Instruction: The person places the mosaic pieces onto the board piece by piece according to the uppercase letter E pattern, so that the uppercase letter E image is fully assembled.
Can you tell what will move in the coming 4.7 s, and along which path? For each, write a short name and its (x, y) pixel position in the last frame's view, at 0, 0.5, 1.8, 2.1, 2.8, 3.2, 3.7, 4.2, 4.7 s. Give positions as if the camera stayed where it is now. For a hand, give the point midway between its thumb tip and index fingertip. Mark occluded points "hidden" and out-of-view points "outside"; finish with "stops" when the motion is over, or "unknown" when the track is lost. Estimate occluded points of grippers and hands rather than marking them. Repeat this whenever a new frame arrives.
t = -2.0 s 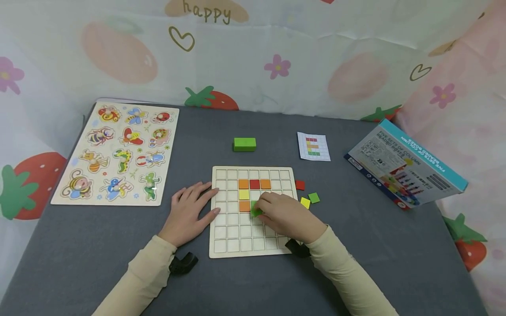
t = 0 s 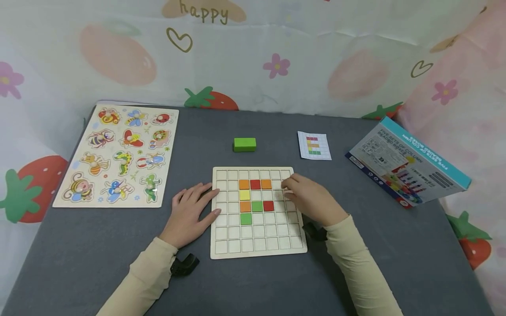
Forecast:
red square tile: (300, 185) (300, 185) (259, 218) (250, 230) stops
right hand: (278, 192) (292, 184) (256, 217) (248, 228) (244, 230) (244, 230) (275, 203) (306, 197) (307, 195)

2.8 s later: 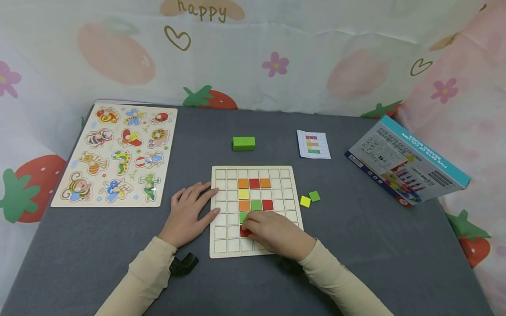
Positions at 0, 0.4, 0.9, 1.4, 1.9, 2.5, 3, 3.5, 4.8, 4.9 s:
green square tile: (314, 196) (314, 196) (314, 197) (315, 198) (314, 196) (285, 207) (261, 230) stops
right hand: (243, 229) (243, 229) (274, 203) (305, 196) (307, 194) (283, 209) (260, 229) (256, 228) (273, 210) (280, 206)

